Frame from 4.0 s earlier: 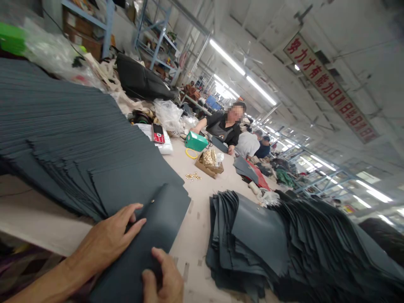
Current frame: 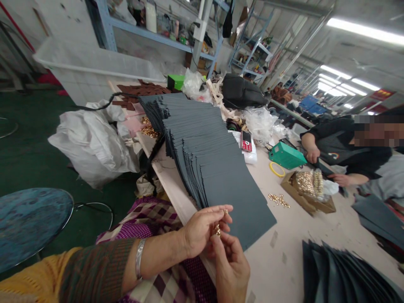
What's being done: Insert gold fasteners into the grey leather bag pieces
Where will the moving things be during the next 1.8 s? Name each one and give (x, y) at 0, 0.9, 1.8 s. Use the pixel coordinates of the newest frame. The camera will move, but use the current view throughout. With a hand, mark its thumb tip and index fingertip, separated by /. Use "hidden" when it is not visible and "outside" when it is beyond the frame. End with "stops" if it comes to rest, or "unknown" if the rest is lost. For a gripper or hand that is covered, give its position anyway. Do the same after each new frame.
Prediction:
left hand: (225, 214)/(231, 210) (222, 231)/(224, 234) (219, 237)/(226, 238)
right hand: (216, 239)/(214, 235) (230, 236)/(228, 225) (224, 228)/(219, 225)

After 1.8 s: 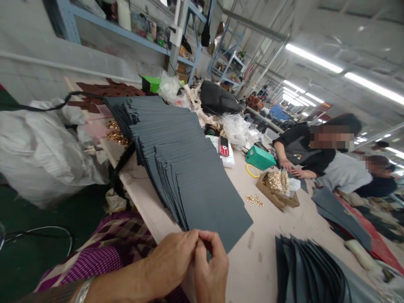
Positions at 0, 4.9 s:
grey leather piece: (211, 206) (208, 272)
left hand: (195, 252)/(202, 251) (206, 244)/(211, 237)
right hand: (201, 241)/(196, 238) (239, 211)/(235, 215)

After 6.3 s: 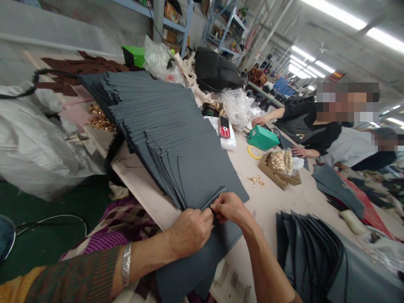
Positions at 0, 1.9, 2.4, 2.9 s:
grey leather piece: (197, 255) outside outside outside
grey leather piece: (208, 170) (208, 170) (208, 170) (214, 193)
handful of gold fasteners: hidden (216, 231) (192, 231) (169, 231)
left hand: (213, 227)/(213, 222) (220, 238)/(221, 240) (207, 248)/(212, 257) (184, 230)/(184, 212)
right hand: (214, 206)/(215, 208) outside (218, 248)/(207, 246) (227, 195)/(223, 194)

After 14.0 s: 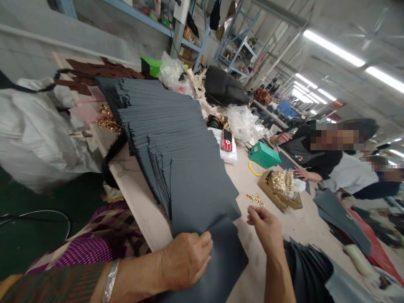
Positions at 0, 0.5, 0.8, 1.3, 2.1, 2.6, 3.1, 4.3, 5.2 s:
grey leather piece: (215, 265) (195, 282) (194, 277) (196, 268) (216, 278) outside outside outside outside
gold fastener: hidden hidden hidden hidden (212, 235) (234, 245) hidden hidden hidden
left hand: (208, 260)/(211, 253) (206, 262)/(204, 260) (206, 261)/(204, 261) (206, 262)/(205, 261) (207, 251)/(210, 259) (209, 247)/(212, 240) (212, 248)/(209, 249) (201, 264)/(215, 230) (179, 270)/(200, 225)
right hand: (249, 209)/(246, 212) (210, 236)/(208, 243) (210, 236)/(209, 242) (210, 234)/(210, 242) (235, 274)/(241, 260) outside/(271, 284) outside outside/(237, 283) (190, 258)/(186, 253)

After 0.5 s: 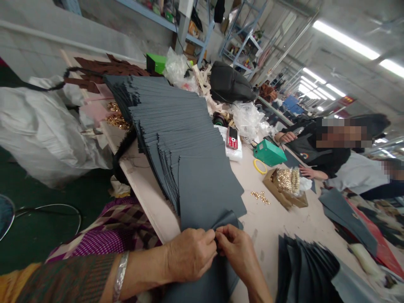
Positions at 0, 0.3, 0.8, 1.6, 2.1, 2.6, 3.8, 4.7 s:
grey leather piece: (205, 274) (204, 269) (205, 261) (225, 271) outside outside outside outside
gold fastener: hidden hidden hidden (218, 231) (242, 240) hidden hidden hidden
left hand: (213, 256)/(211, 254) (213, 255)/(211, 255) (213, 255)/(212, 255) (214, 246)/(217, 253) (217, 242)/(219, 235) (219, 243)/(216, 243) (210, 258)/(222, 226) (188, 262)/(208, 220)
right hand: (217, 231)/(215, 238) (216, 231)/(215, 237) (216, 230)/(217, 237) (241, 268)/(246, 255) outside/(278, 279) outside (245, 298)/(244, 276) (199, 251)/(195, 246)

